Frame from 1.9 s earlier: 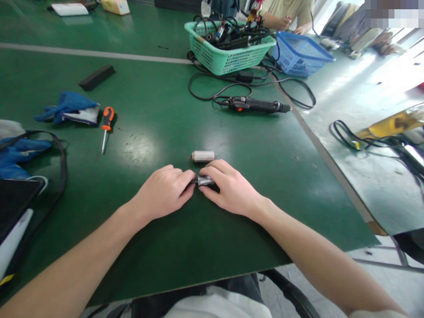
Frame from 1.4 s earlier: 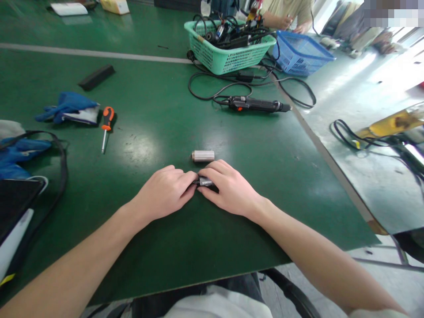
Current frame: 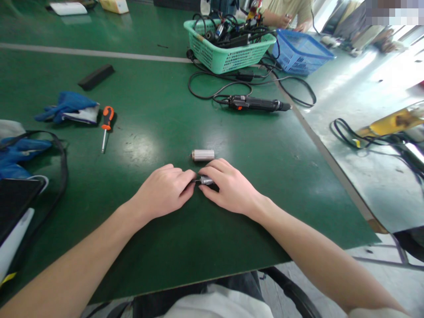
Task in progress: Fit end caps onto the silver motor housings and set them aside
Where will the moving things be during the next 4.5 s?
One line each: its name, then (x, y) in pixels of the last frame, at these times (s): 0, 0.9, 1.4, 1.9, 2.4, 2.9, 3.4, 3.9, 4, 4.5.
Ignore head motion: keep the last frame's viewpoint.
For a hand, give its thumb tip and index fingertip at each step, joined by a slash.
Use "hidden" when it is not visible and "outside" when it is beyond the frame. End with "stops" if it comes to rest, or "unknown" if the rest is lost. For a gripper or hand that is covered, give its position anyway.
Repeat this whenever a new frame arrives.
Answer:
silver motor with vent slot and black end: (207, 180) (207, 180) (207, 180) (207, 179) (207, 179) (235, 159) (297, 140) stops
plain silver cylindrical motor housing: (203, 155) (203, 155) (203, 155) (203, 155) (203, 155) (203, 155) (203, 155) (203, 155) (201, 156) (208, 177)
right hand: (203, 184)/(198, 179) (203, 185)/(198, 178) (203, 185)/(198, 177) (203, 184)/(198, 178) (202, 185)/(198, 178) (222, 172)/(213, 171) (294, 142)/(288, 142) (217, 154)/(210, 141) (202, 162)/(196, 150) (210, 183)/(203, 176)

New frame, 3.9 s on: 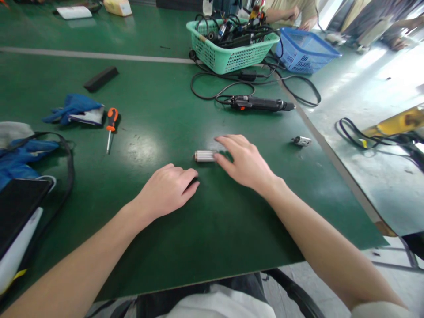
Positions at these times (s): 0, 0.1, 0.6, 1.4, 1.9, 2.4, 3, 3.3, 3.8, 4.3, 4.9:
plain silver cylindrical motor housing: (205, 156) (204, 157) (212, 177) stops
right hand: (220, 155)/(213, 142) (206, 162)/(199, 151) (214, 184)/(206, 176) (204, 189)/(201, 180) (206, 187)/(200, 180) stops

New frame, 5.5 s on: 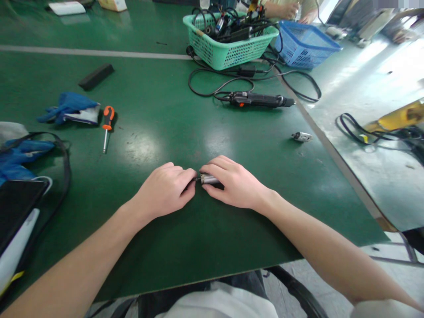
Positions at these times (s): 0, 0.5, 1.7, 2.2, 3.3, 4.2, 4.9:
silver motor with vent slot and black end: (302, 137) (302, 137) hidden hidden (221, 169) (219, 175) (210, 173)
plain silver cylindrical motor housing: (210, 178) (209, 181) (275, 132) hidden (204, 157) (202, 129) (199, 141)
left hand: (193, 181)/(191, 183) (195, 181)/(188, 183) (196, 182)/(190, 181) (189, 177)/(182, 183) (194, 177)/(193, 173) (196, 181)/(194, 180) (194, 181)/(193, 180)
right hand: (206, 185)/(200, 176) (209, 186)/(198, 179) (276, 134)/(266, 130) (191, 162)/(182, 155) (210, 174)/(208, 172) (206, 173)/(201, 163) (201, 147)/(194, 138)

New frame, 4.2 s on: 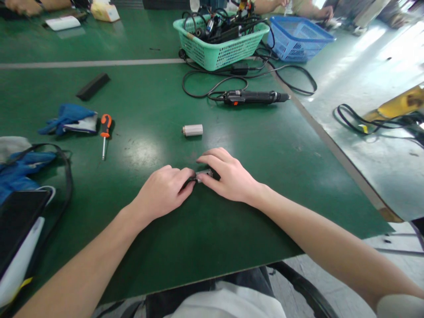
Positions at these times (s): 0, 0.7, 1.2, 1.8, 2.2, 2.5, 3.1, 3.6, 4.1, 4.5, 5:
plain silver cylindrical motor housing: (193, 131) (192, 143) (197, 150) stops
right hand: (200, 174)/(195, 164) (195, 148)/(188, 140) (198, 157)/(190, 140) (199, 183)/(196, 179) (201, 183)/(195, 178) stops

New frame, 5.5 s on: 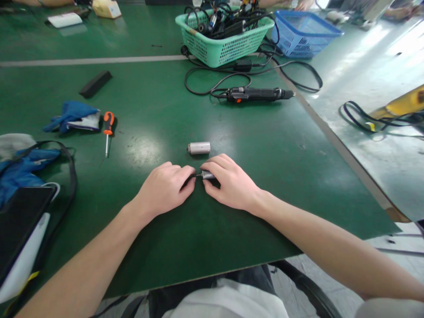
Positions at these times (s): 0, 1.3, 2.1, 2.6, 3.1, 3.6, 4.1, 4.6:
silver motor with vent slot and black end: (208, 175) (216, 166) (293, 128) (295, 125) stops
plain silver cylindrical motor housing: (199, 148) (199, 148) (199, 148) (196, 151) (207, 175) stops
right hand: (207, 180)/(199, 175) (216, 175)/(204, 174) (287, 130)/(282, 117) (196, 156)/(194, 151) (206, 182)/(200, 173) (202, 184)/(196, 173) stops

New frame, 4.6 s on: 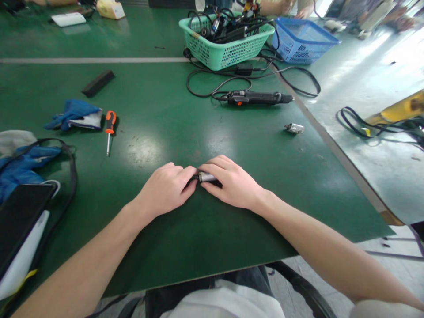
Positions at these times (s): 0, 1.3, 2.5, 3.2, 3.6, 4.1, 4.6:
plain silver cylindrical motor housing: (207, 177) (207, 176) (207, 177) (207, 177) (207, 177) (207, 172) (245, 115)
right hand: (203, 183)/(198, 174) (203, 183)/(198, 174) (203, 184)/(198, 174) (203, 183)/(197, 173) (203, 183)/(197, 174) (207, 183)/(195, 181) (247, 119)/(239, 114)

